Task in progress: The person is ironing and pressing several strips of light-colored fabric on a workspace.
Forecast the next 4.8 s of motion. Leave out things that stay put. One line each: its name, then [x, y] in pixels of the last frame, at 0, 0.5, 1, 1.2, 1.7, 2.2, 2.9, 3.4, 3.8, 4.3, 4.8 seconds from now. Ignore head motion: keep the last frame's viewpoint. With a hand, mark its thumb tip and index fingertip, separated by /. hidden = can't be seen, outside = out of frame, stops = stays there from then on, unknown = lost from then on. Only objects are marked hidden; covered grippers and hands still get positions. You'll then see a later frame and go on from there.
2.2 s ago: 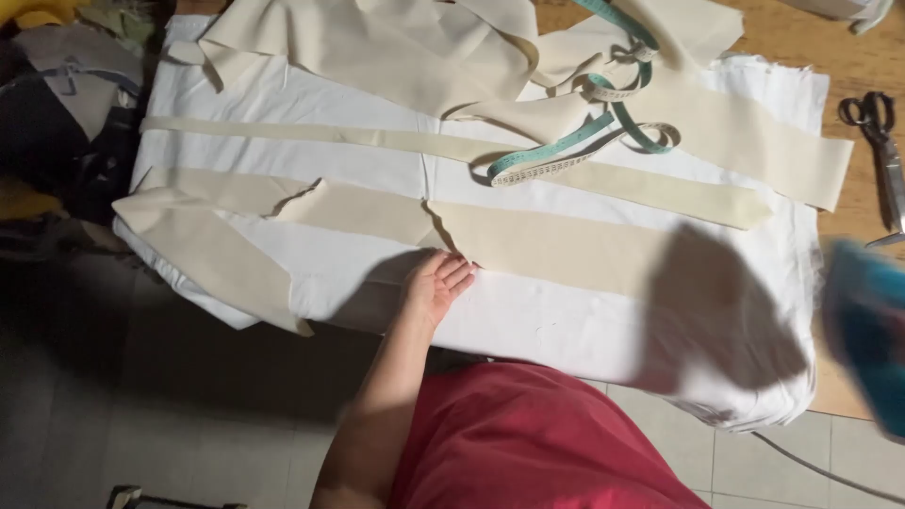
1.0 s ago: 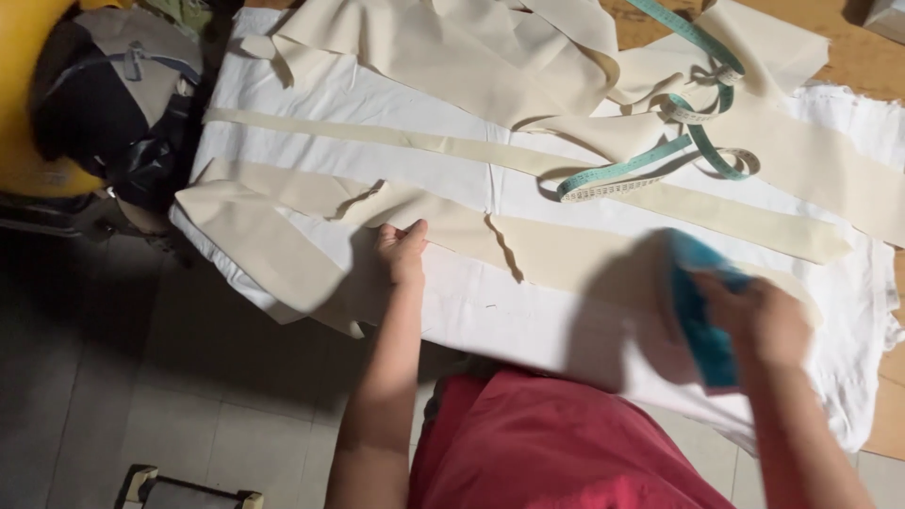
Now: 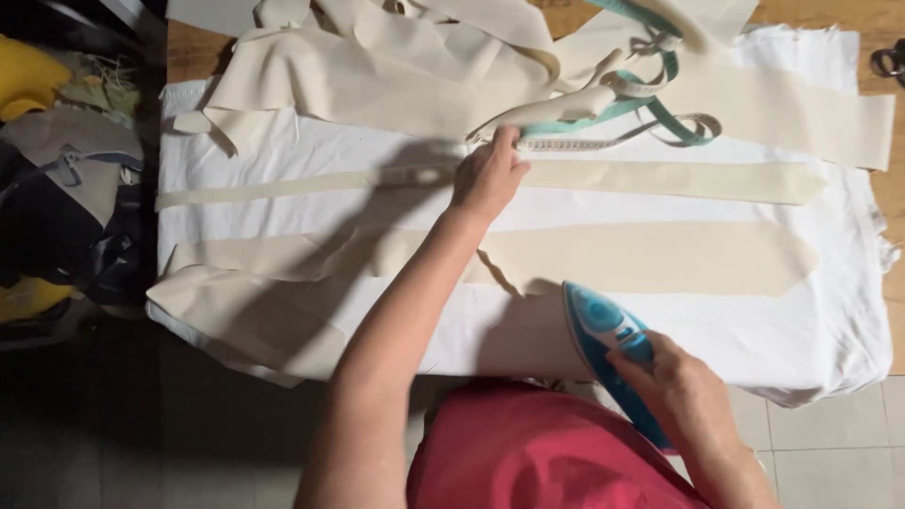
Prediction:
blue and white steam iron: [619, 356] [598, 322] [555, 295] [552, 295] [586, 302] [778, 263] [730, 288] stops
left hand: [521, 168]/[513, 146] [496, 294]/[507, 277] [402, 272]/[403, 273] [387, 268]/[387, 272] [452, 289]/[450, 289] [463, 273]/[484, 274] [481, 279]/[488, 281] [462, 250]/[455, 248] [490, 264]/[485, 267] [493, 269]/[488, 264] [507, 288]/[496, 281]
right hand: [615, 361]/[640, 359] [588, 317]/[614, 311] [549, 289]/[567, 274] [548, 290]/[565, 275] [577, 289]/[601, 292] [804, 276]/[783, 283] [605, 332]/[608, 328] [511, 298]/[515, 289] [515, 298]/[507, 284] [514, 295]/[517, 288] [520, 288]/[521, 286]

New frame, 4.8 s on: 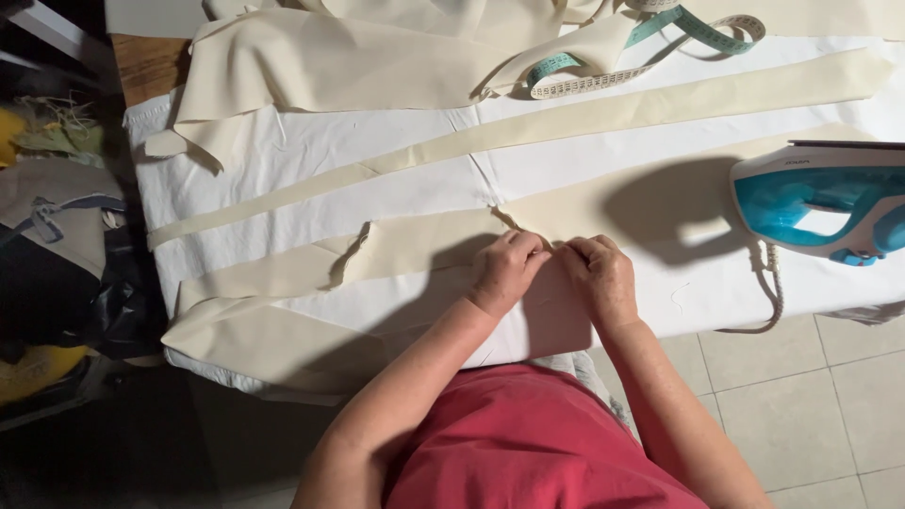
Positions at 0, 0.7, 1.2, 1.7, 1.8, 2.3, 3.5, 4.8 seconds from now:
blue and white steam iron: [820, 202] [820, 202] [820, 202] [820, 202] [820, 202] [820, 202] [820, 202] [695, 248]
left hand: [550, 254]/[537, 248] [554, 244]/[548, 251] [542, 243]/[540, 246] [491, 227]/[481, 211] [479, 233]/[454, 210] [476, 228]/[471, 210] [533, 274]/[546, 239] [543, 312]/[564, 265]
right hand: [564, 251]/[564, 248] [562, 252]/[563, 253] [563, 257]/[562, 245] [558, 263]/[548, 253] [556, 265]/[548, 257] [558, 264]/[543, 245] [568, 270]/[559, 253] [665, 289]/[721, 261]

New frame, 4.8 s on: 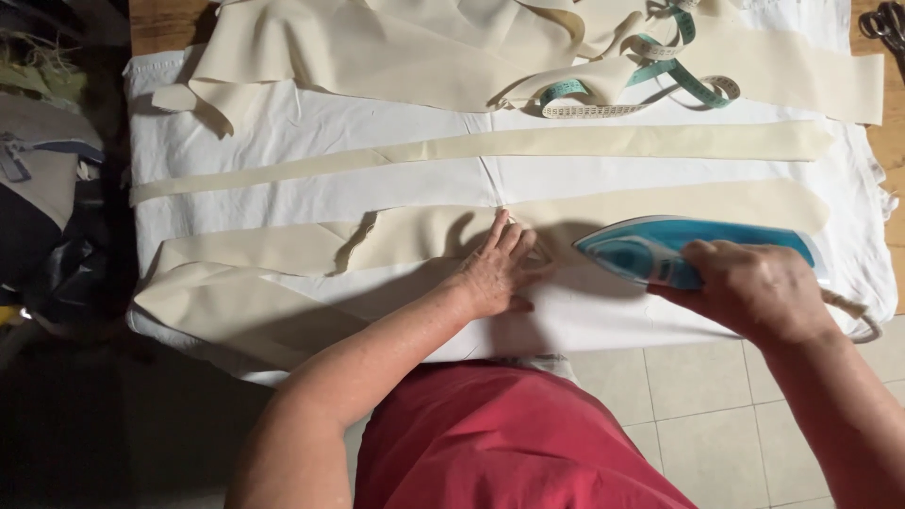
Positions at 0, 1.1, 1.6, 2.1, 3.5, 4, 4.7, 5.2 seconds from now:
blue and white steam iron: [686, 254] [636, 269] [628, 314] [597, 327] [576, 303] [575, 298] stops
left hand: [535, 309]/[557, 268] [514, 293]/[525, 255] [530, 291]/[545, 243] [514, 283]/[547, 244] [515, 208]/[507, 194] [525, 224]/[503, 204] [516, 220]/[500, 211] [508, 212]/[503, 206]
right hand: [655, 290]/[705, 269] [604, 293]/[640, 271] [608, 322]/[652, 315] [585, 321]/[625, 333] [570, 292]/[599, 296] [567, 290]/[598, 292] [556, 286]/[586, 283] [557, 286]/[584, 286]

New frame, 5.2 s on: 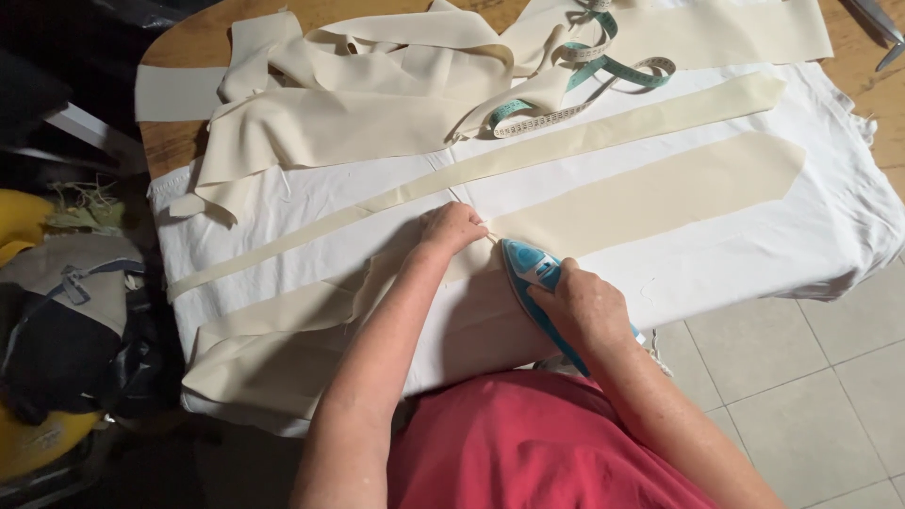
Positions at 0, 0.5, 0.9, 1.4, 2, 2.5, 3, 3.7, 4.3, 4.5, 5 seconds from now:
blue and white steam iron: [552, 297] [541, 290] [530, 281] [528, 276] [543, 302] [718, 407] [900, 405] outside outside outside [889, 277]
wide cream fabric strip with seams: [491, 240] [484, 239] [479, 249] [477, 250] [479, 247] [526, 249] [654, 241] [786, 210] [737, 219] [715, 224] [727, 213]
left hand: [486, 231]/[483, 227] [481, 233]/[477, 231] [458, 247]/[450, 245] [439, 256]/[427, 253] [448, 223]/[434, 232] [600, 205]/[582, 181] [783, 188]/[767, 167] [796, 189]/[801, 186] [639, 250]/[604, 222] [587, 254]/[570, 253] [647, 218]/[654, 212]
right hand: [534, 289]/[562, 284] [523, 286]/[559, 276] [517, 276]/[551, 265] [509, 272]/[546, 260] [525, 299]/[564, 286] [709, 396]/[739, 405] outside outside outside outside [891, 277]/[891, 244]

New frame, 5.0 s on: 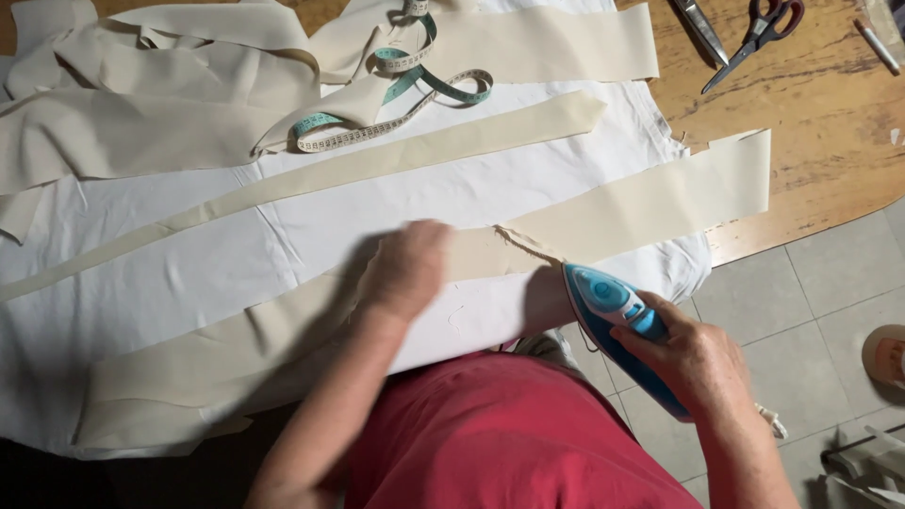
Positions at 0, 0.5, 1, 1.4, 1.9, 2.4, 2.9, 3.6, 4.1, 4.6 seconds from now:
blue and white steam iron: [625, 328] [624, 334] [615, 325] [597, 312] [585, 301] [569, 288] [563, 282] [557, 279] [561, 282] [551, 278]
wide cream fabric strip with seams: [512, 247] [515, 251] [514, 249] [511, 249] [509, 247] [506, 246] [503, 248] [498, 249] stops
left hand: [433, 250]/[443, 244] [541, 288]/[548, 256] [523, 278]/[532, 248] [506, 254]/[504, 231] [495, 247]/[497, 227] [491, 235]/[488, 220] [492, 232]/[478, 229] [486, 240]/[472, 231] [468, 244]/[456, 234] [464, 245]/[456, 235]
right hand: [618, 332]/[639, 292] [613, 329]/[635, 294] [611, 330]/[630, 286] [591, 317]/[609, 273] [577, 305]/[597, 267] [560, 289]/[580, 253] [557, 286]/[574, 245] [548, 281]/[565, 242] [549, 283]/[568, 244] [537, 277]/[555, 240]

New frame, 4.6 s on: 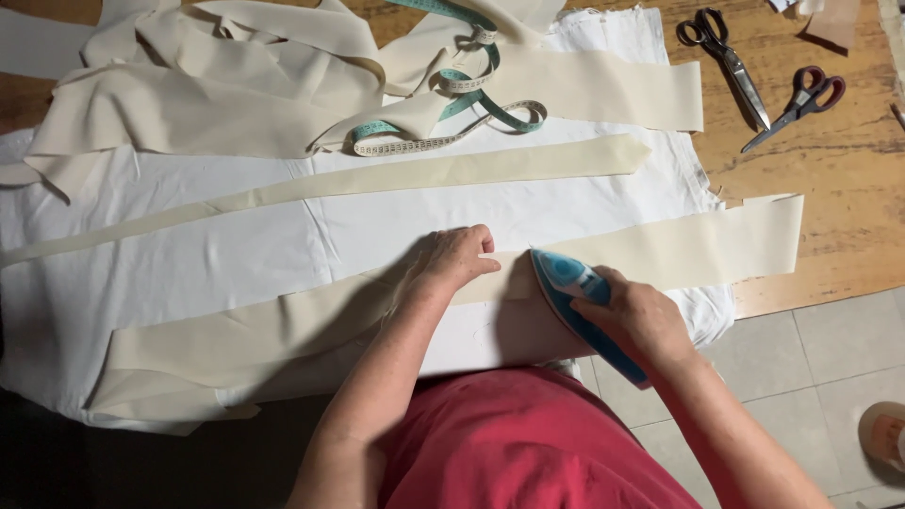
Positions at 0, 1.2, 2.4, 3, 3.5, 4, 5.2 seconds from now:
blue and white steam iron: [587, 307] [518, 290] [584, 351] [656, 385] [655, 369] [632, 345] [681, 423]
wide cream fabric strip with seams: [523, 271] [469, 273] [502, 272] [539, 276] [547, 281] [533, 274] [557, 279]
left hand: [496, 263]/[489, 253] [391, 263]/[388, 258] [360, 272]/[350, 261] [559, 311]/[576, 285] [567, 322]/[584, 290] [497, 263]/[494, 238] [570, 277]/[541, 263]
right hand: [575, 304]/[594, 271] [501, 287]/[522, 252] [575, 349]/[600, 314] [649, 381]/[674, 346] [641, 366]/[664, 333] [624, 351]/[643, 310] [674, 412]/[686, 381]

